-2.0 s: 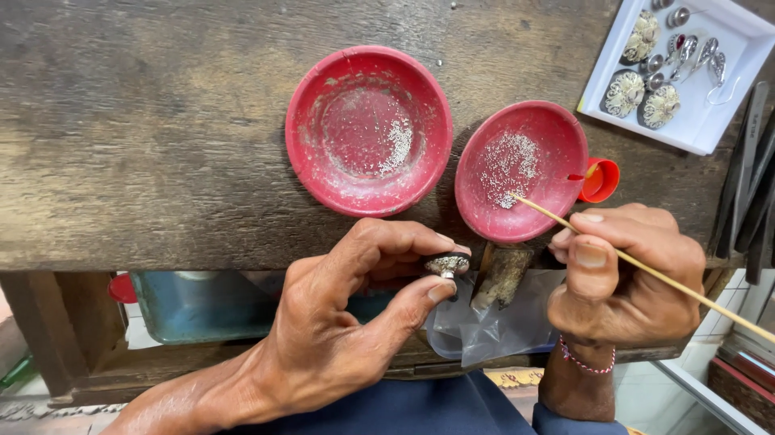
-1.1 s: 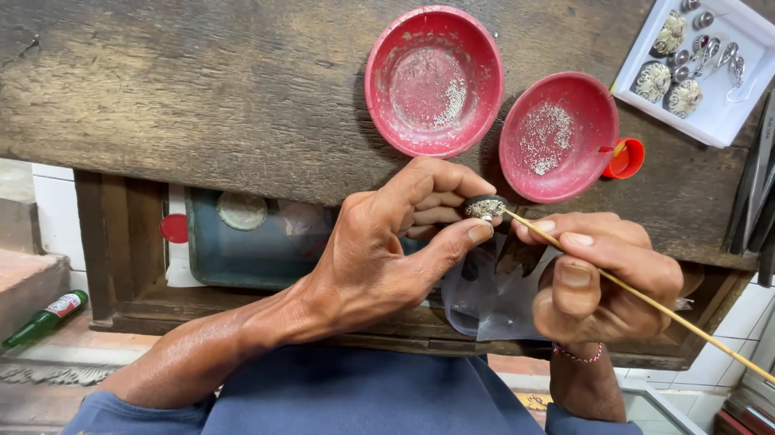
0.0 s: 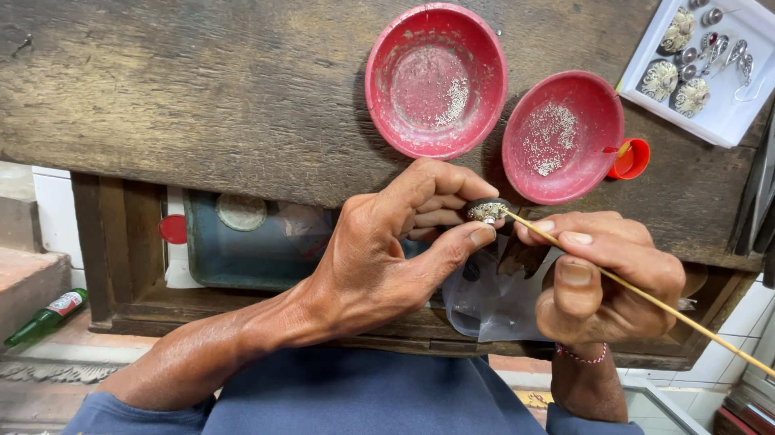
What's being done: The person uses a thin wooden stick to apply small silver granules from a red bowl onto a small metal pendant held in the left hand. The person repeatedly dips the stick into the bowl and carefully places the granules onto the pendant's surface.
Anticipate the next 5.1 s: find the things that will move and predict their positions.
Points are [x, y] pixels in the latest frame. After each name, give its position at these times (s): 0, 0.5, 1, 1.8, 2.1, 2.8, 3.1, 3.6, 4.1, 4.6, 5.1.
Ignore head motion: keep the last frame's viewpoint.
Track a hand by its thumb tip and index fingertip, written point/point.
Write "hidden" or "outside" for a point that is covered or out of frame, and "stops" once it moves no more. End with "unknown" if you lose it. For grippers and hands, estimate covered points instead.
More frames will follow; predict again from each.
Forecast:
thin wooden stick: [644, 295] [643, 295] [643, 296] [740, 284] outside [774, 237] [769, 234] [770, 236] outside outside [767, 232]
right hand: [580, 255]/[579, 242] [580, 253]/[582, 244] [579, 251]/[578, 243] [678, 237]/[676, 219] [731, 195]/[715, 192] [710, 183]/[702, 184] [704, 180]/[694, 184] [705, 182]/[698, 183] [717, 183]/[703, 186] [722, 185]/[711, 186] [715, 181]/[704, 182]

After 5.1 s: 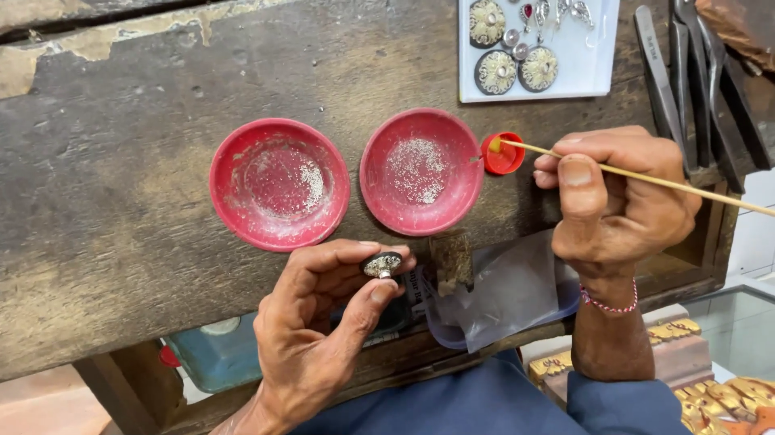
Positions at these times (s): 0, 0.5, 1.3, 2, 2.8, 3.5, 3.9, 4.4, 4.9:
thin wooden stick: [649, 179] [647, 178] [652, 178] [659, 185] [661, 184] [688, 198] [702, 195] [688, 187] [669, 179]
right hand: [580, 148]/[577, 147] [576, 146]/[572, 145] [581, 145]/[579, 147] [576, 151]/[577, 150] [579, 150]/[574, 152] [585, 157]/[578, 153] [609, 157]/[603, 149] [601, 157]/[590, 151] [583, 147]/[578, 147]

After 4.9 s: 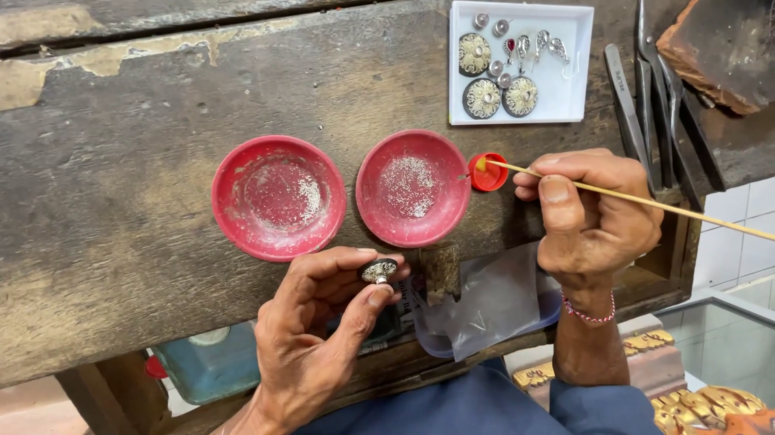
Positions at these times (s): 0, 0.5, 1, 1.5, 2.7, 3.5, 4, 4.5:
thin wooden stick: [634, 199] [626, 201] [626, 203] [651, 219] [710, 188] hidden hidden hidden
round ornate metal pendant: [378, 271] [379, 271] [379, 272] [378, 273] [380, 275] [386, 293] [379, 291] [382, 279]
left hand: [383, 294]/[368, 260] [383, 295]/[368, 261] [384, 295]/[367, 260] [382, 296]/[367, 262] [385, 299]/[373, 262] [389, 320]/[379, 284] [382, 312]/[372, 277] [385, 304]/[374, 268]
right hand: [560, 169]/[555, 168] [553, 174]/[548, 170] [557, 171]/[553, 170] [562, 183]/[557, 173] [629, 153]/[622, 137] unknown

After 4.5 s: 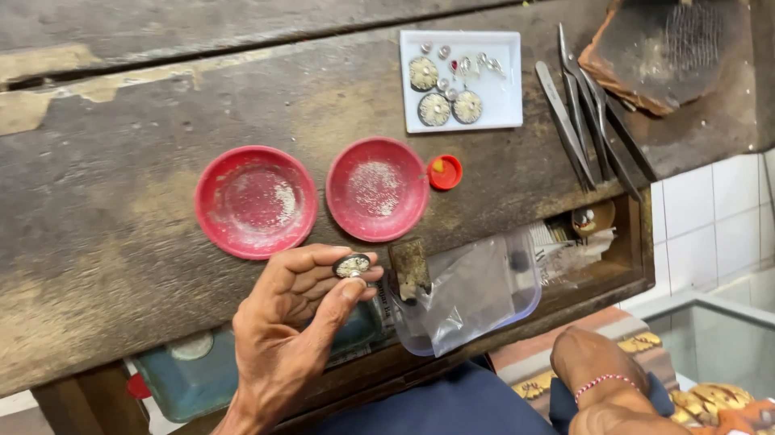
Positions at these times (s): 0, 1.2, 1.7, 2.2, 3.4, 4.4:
thin wooden stick: hidden [578, 202] [561, 210] [486, 281] [477, 273] [559, 189]

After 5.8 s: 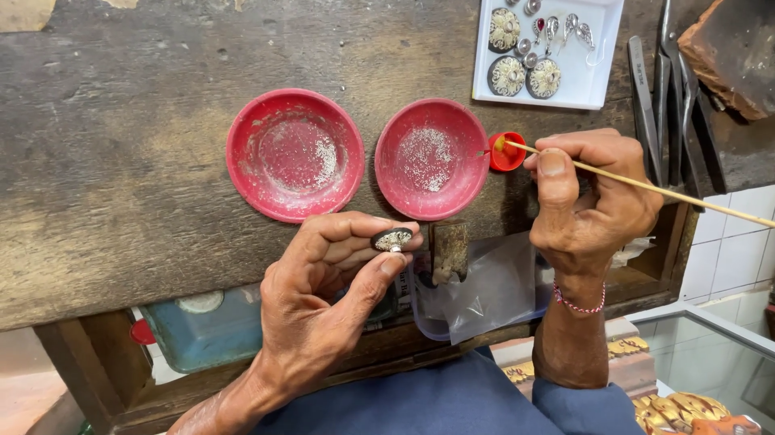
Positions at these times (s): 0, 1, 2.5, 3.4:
thin wooden stick: [644, 185] [648, 188] [645, 184] [588, 241]
round ornate metal pendant: [392, 239] [393, 240] [386, 238] [376, 247]
right hand: [556, 148]/[553, 151] [558, 148]/[553, 152] [555, 147]/[550, 150] [536, 214]/[533, 198]

